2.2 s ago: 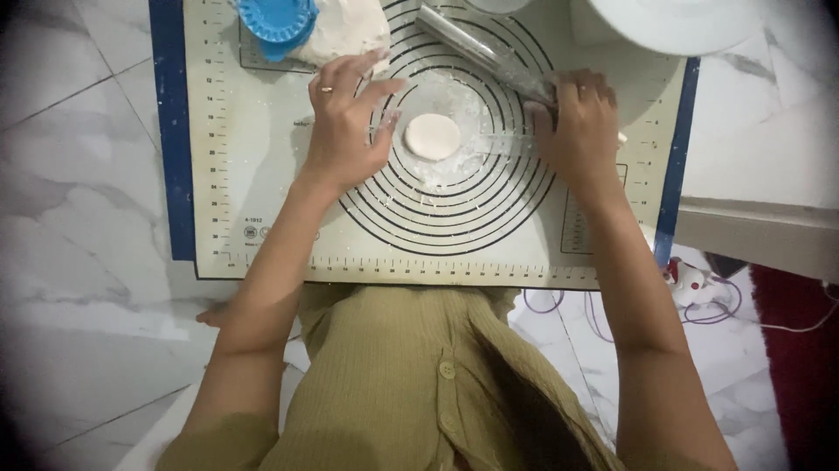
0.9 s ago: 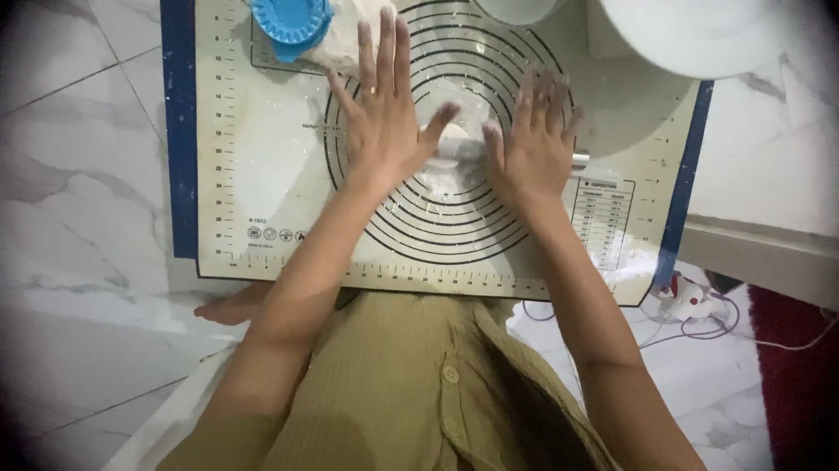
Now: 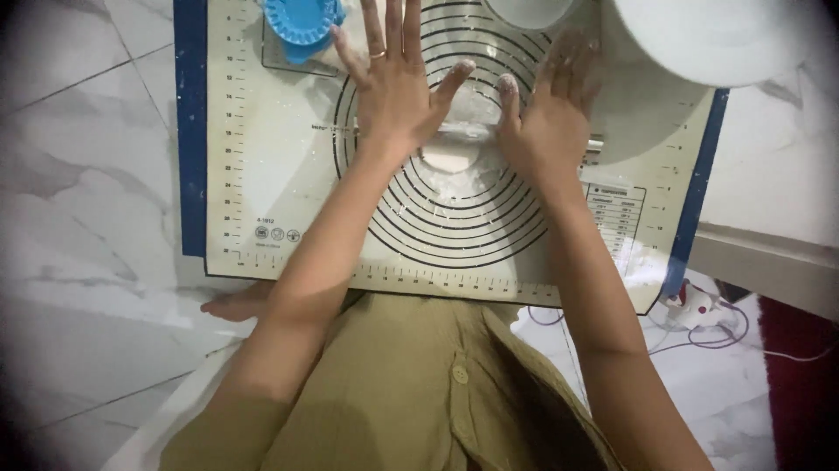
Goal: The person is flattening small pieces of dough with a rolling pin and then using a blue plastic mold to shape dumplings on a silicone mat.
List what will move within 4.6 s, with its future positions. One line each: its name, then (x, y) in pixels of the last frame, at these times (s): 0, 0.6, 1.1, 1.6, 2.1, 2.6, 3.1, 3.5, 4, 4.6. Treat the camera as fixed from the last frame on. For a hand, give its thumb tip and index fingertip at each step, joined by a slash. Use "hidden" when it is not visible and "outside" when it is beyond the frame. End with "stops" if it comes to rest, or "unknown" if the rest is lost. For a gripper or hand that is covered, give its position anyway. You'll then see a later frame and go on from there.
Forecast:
steel rolling pin: (477, 133) (478, 139) (482, 164) (476, 136) (477, 149) (478, 153) (476, 134) (476, 152) (477, 134) (475, 166)
left hand: (475, 69)/outside (473, 79)/(405, 9) (457, 142)/(392, 65) (467, 79)/(399, 5) (472, 115)/(400, 36) (473, 123)/(403, 45) (475, 83)/outside (469, 109)/(399, 36) (475, 81)/outside (463, 153)/(400, 75)
right hand: (507, 79)/(565, 34) (501, 95)/(561, 53) (492, 142)/(554, 99) (498, 88)/(561, 46) (496, 113)/(551, 73) (490, 121)/(552, 82) (505, 74)/(565, 39) (495, 112)/(554, 75) (507, 76)/(556, 39) (494, 146)/(548, 106)

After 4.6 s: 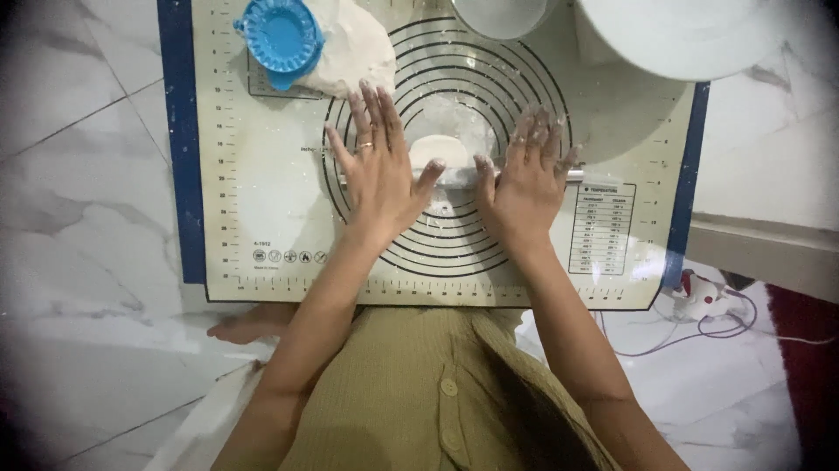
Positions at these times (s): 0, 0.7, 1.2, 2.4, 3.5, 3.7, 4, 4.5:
steel rolling pin: (463, 177) (462, 156) (462, 163) (462, 147) (496, 157) (529, 133) (539, 117) (538, 113)
left hand: (449, 166)/(383, 94) (456, 106)/(381, 39) (462, 137)/(382, 64) (459, 95)/(379, 26) (401, 167)/(383, 141) (446, 189)/(420, 134) (440, 195)/(424, 133) (440, 190)/(428, 146)
right hand: (481, 156)/(531, 112) (482, 105)/(534, 64) (476, 130)/(526, 82) (478, 94)/(522, 49) (505, 170)/(506, 145) (536, 150)/(552, 133) (546, 134)/(561, 110) (543, 133)/(564, 104)

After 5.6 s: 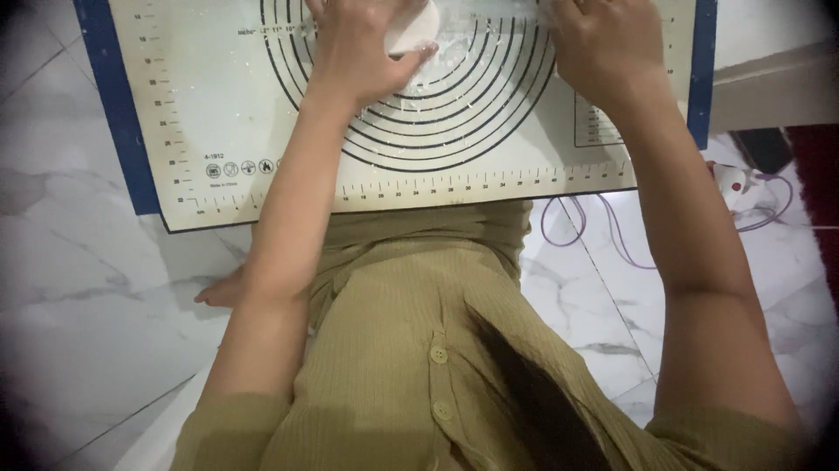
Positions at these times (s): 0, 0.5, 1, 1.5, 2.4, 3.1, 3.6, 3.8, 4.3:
small dough disc: hidden hidden (400, 17) (396, 12) (391, 24) (405, 6) outside outside outside

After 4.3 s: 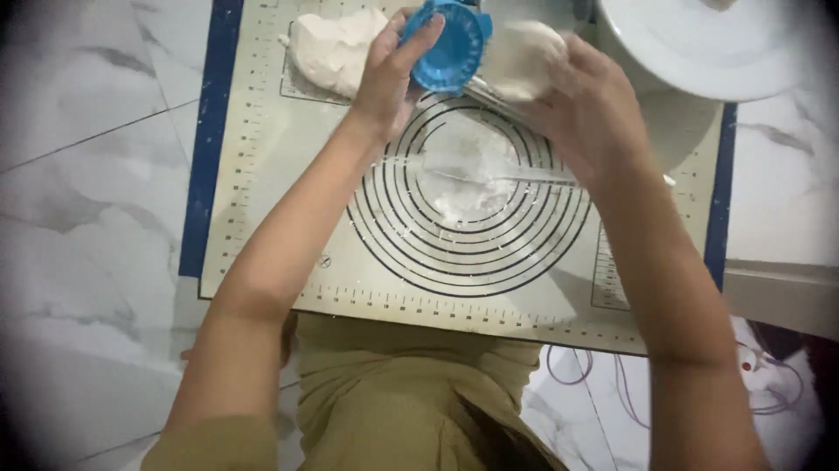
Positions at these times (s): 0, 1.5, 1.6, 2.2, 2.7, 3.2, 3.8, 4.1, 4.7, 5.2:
small dough disc: (524, 60) (447, 50) (451, 49) (451, 63) (457, 61) (456, 60) (458, 64) (458, 67) (446, 56) (457, 68)
left hand: (437, 24)/(434, 20) (442, 80)/(444, 32) (445, 72)/(442, 31) (453, 78)/(453, 36) (451, 70)/(454, 35) (449, 66)/(453, 35) (439, 55)/(447, 37) (438, 57)/(445, 37) (424, 44)/(435, 29) (438, 56)/(450, 39)
right hand: (540, 55)/(518, 37) (460, 57)/(469, 43) (470, 58)/(481, 36) (460, 53)/(469, 49) (468, 47)/(480, 41) (478, 34)/(483, 28) (469, 35)/(478, 23) (464, 31)/(481, 26) (457, 44)/(473, 37) (466, 38)/(476, 31)

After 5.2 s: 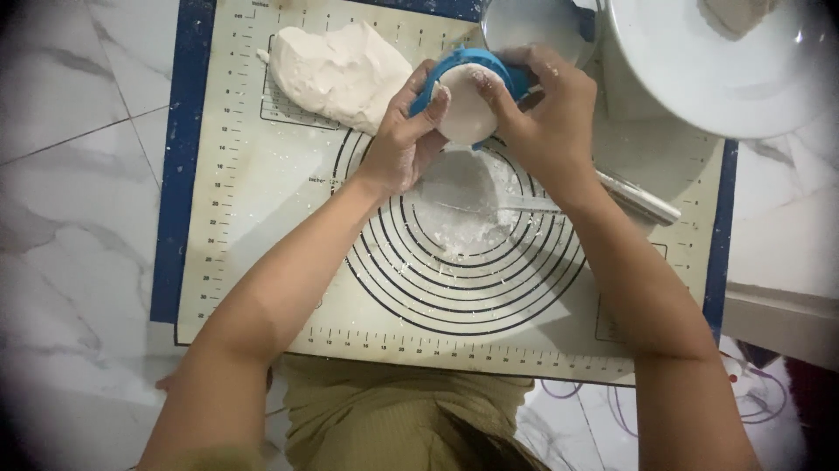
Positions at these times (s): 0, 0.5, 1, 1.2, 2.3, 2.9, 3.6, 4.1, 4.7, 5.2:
small dough disc: (467, 103) (450, 84) (472, 80) (467, 86) (438, 89) (486, 153) (497, 161) (499, 169) (468, 111) (420, 91)
blue plastic dumpling mold: (468, 93) (452, 77) (465, 77) (461, 81) (435, 92) (482, 152) (495, 161) (497, 168) (467, 118) (415, 94)
left hand: (447, 91)/(457, 69) (421, 72)/(430, 54) (453, 113)/(470, 72) (455, 115)/(474, 76) (455, 112)/(447, 91) (501, 170)/(485, 145) (502, 176)/(492, 159) (513, 187)/(495, 151) (482, 143)/(474, 102) (415, 94)/(425, 75)
right hand: (479, 74)/(490, 65) (465, 83)/(488, 65) (486, 67)/(499, 43) (479, 73)/(496, 44) (472, 100)/(470, 67) (553, 108)/(498, 114) (576, 108)/(516, 131) (555, 100)/(516, 142) (566, 76)/(491, 98) (417, 157)/(449, 79)

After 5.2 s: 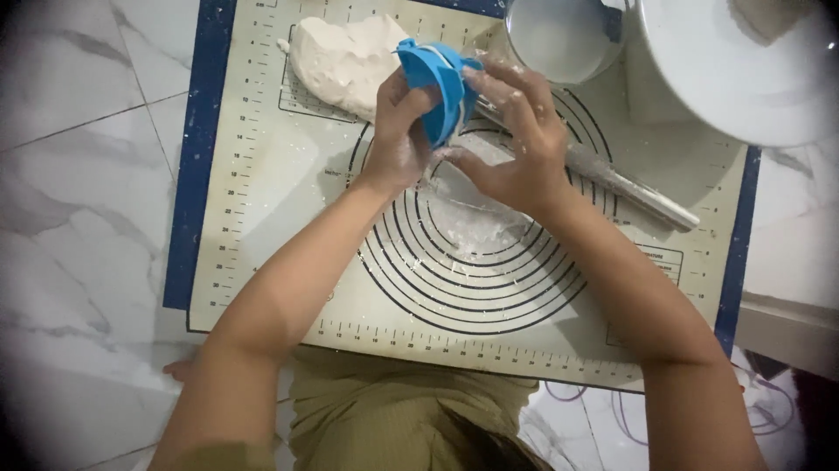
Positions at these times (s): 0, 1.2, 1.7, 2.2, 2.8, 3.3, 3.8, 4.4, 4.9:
small dough disc: (443, 86) (439, 88) (442, 93) (445, 97) (465, 86) (466, 79) (455, 80) (464, 88) (465, 88)
blue plastic dumpling mold: (438, 89) (435, 89) (442, 93) (453, 92) (469, 77) (474, 75) (465, 69) stops
left hand: (438, 90)/(448, 70) (419, 83)/(423, 35) (439, 115)/(451, 60) (417, 103)/(470, 40) (446, 74)/(471, 47) (452, 74)/(466, 34) (430, 70)/(451, 53) (446, 89)/(467, 43) (448, 91)/(469, 47)
right hand: (436, 153)/(474, 75) (463, 115)/(477, 84) (471, 110)/(471, 108) (501, 95)/(498, 100) (508, 87)/(509, 71) (461, 105)/(506, 66) (495, 101)/(492, 84) (477, 112)/(480, 69) (470, 109)/(489, 66)

